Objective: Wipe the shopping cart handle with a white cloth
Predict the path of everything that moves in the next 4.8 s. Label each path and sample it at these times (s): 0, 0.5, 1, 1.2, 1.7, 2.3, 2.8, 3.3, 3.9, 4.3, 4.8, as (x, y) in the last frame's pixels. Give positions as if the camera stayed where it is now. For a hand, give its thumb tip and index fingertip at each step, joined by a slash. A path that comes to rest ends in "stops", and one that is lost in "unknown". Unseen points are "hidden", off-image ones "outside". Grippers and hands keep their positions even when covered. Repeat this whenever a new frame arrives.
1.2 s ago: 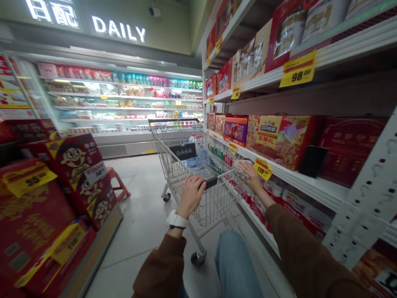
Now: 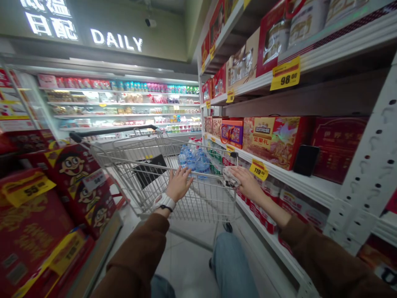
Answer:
metal wire shopping cart: (171, 180) (166, 185) (161, 186) (163, 186) (160, 188) (160, 189) (161, 187) (161, 187) (160, 188) (160, 191) (165, 194)
white cloth: (230, 175) (233, 173) (220, 175) (225, 173) (197, 172) (229, 170) (247, 165) (227, 172) (226, 173) (212, 172) (178, 174)
left hand: (192, 178)/(193, 170) (200, 182)/(203, 172) (184, 185)/(185, 171) (161, 183)/(161, 170) (166, 186)/(168, 172) (174, 189)/(176, 173) (175, 189)/(175, 173) (177, 189)/(176, 173) (133, 192)/(133, 174) (137, 195)/(137, 176) (151, 197)/(153, 176)
right hand: (242, 184)/(228, 171) (239, 178)/(230, 169) (229, 182)/(219, 171) (233, 180)/(222, 170) (199, 184)/(190, 169) (230, 181)/(222, 166) (250, 173)/(241, 161) (231, 183)/(223, 167) (230, 183)/(221, 166) (219, 179)/(209, 168) (183, 184)/(170, 172)

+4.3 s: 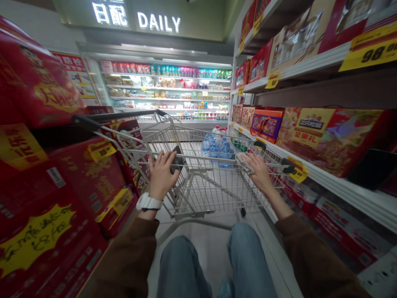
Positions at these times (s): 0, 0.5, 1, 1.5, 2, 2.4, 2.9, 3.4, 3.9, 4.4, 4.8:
white cloth: (244, 161) (211, 157) (203, 158) (176, 159) (207, 159) (193, 158) (186, 166) (183, 168) (187, 172) (199, 174) (203, 176)
left hand: (176, 168)/(176, 152) (187, 173)/(190, 154) (160, 174)/(156, 154) (162, 173)/(160, 154) (161, 173)/(160, 154) (164, 174)/(164, 154) (157, 175)/(161, 154) (158, 175)/(161, 155) (157, 175)/(159, 155) (176, 195)/(178, 173) (186, 188)/(187, 168)
right hand: (250, 170)/(241, 157) (215, 168)/(204, 153) (207, 170)/(196, 153) (178, 168)/(168, 152) (213, 170)/(200, 154) (195, 171)/(183, 153) (190, 182)/(175, 170) (188, 181)/(172, 169) (195, 184)/(181, 171) (204, 186)/(190, 173) (208, 188)/(193, 176)

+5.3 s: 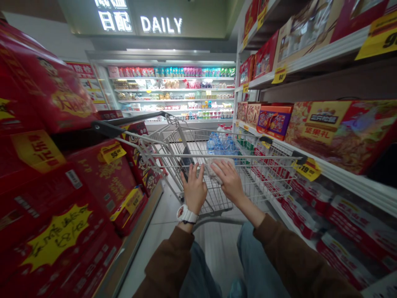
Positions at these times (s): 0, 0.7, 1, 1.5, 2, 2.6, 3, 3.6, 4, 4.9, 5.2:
metal wire shopping cart: (200, 169) (201, 168) (201, 169) (200, 168) (199, 169) (198, 169) (198, 167) (198, 165) (197, 165) (193, 170) (191, 171)
white cloth: (219, 166) (222, 168) (224, 168) (225, 167) (224, 170) (228, 171) (229, 172) (234, 166) (233, 168) (230, 176) (231, 174)
left hand: (201, 182)/(203, 164) (201, 178)/(203, 163) (200, 178)/(201, 163) (196, 178)/(197, 164) (193, 178)/(194, 164) (191, 178)/(191, 163) (218, 183)/(219, 167) (222, 176)/(221, 162) (219, 177)/(219, 163) (209, 182)/(208, 166) (205, 183)/(203, 168)
right hand: (225, 179)/(210, 167) (229, 179)/(215, 167) (232, 177)/(217, 166) (231, 178)/(217, 166) (230, 179)/(216, 168) (237, 183)/(221, 170) (238, 183)/(223, 171) (243, 176)/(230, 164) (243, 178)/(229, 167) (241, 187)/(225, 174) (239, 187)/(225, 173)

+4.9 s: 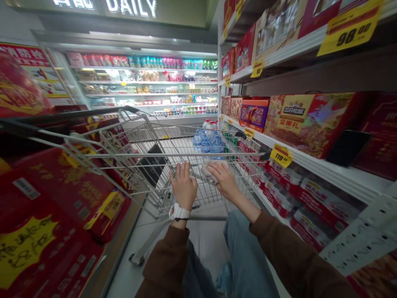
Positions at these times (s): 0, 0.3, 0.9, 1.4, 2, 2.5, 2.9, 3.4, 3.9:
white cloth: (212, 171) (213, 168) (215, 173) (220, 169) (224, 170) (227, 172) (231, 168) (232, 168) (238, 165)
left hand: (191, 178)/(188, 163) (187, 180)/(184, 164) (182, 182)/(179, 166) (182, 183)/(179, 166) (183, 182)/(179, 166) (185, 182)/(179, 166) (218, 183)/(218, 166) (217, 179)/(218, 164) (217, 178)/(218, 165)
right hand: (222, 180)/(207, 169) (220, 180)/(206, 168) (224, 182)/(209, 170) (228, 179)/(213, 167) (233, 181)/(218, 168) (237, 183)/(222, 172) (240, 179)/(226, 166) (242, 178)/(227, 168) (246, 175)/(232, 164)

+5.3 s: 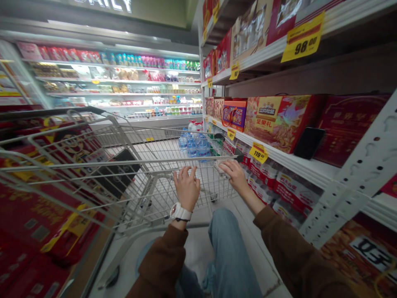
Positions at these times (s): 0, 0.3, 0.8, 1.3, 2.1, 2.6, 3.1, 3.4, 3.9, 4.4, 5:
metal wire shopping cart: (144, 173) (144, 173) (144, 174) (147, 172) (154, 169) (152, 169) (150, 172) stops
white cloth: (224, 167) (224, 165) (227, 170) (235, 169) (231, 175) (231, 176) (229, 176) (227, 174) (226, 177) (225, 175) (218, 178)
left hand: (195, 178)/(196, 167) (194, 179)/(196, 168) (199, 189)/(199, 173) (213, 195)/(214, 180) (214, 190)/(216, 179) (214, 190)/(216, 179) (213, 193)/(217, 179) (213, 194)/(216, 180) (214, 197)/(217, 181) (197, 199)/(200, 185) (200, 198)/(202, 183)
right hand: (233, 176)/(219, 167) (235, 174)/(220, 166) (237, 179)/(222, 172) (243, 179)/(230, 171) (239, 184)/(227, 176) (238, 184)/(226, 176) (236, 186)/(224, 176) (234, 184)/(222, 174) (232, 187)/(221, 175) (230, 185)/(219, 173) (223, 188)/(211, 177)

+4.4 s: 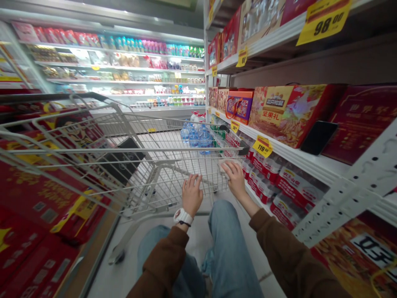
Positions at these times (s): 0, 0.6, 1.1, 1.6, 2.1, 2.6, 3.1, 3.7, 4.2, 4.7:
white cloth: (228, 167) (220, 170) (218, 173) (218, 173) (216, 175) (215, 175) (216, 173) (214, 175) (210, 174) (209, 172)
left hand: (198, 190)/(201, 177) (201, 189)/(204, 174) (201, 191)/(204, 175) (201, 192)/(204, 176) (201, 194)/(205, 176) (202, 195)/(205, 176) (202, 195)/(205, 176) (183, 196)/(183, 181) stops
right hand: (232, 178)/(221, 166) (225, 181)/(213, 169) (223, 181)/(212, 171) (223, 182)/(211, 172) (223, 184)/(211, 173) (220, 185)/(209, 173) (221, 184)/(209, 173) (221, 186)/(210, 173) (215, 185)/(204, 173) (214, 183)/(202, 171)

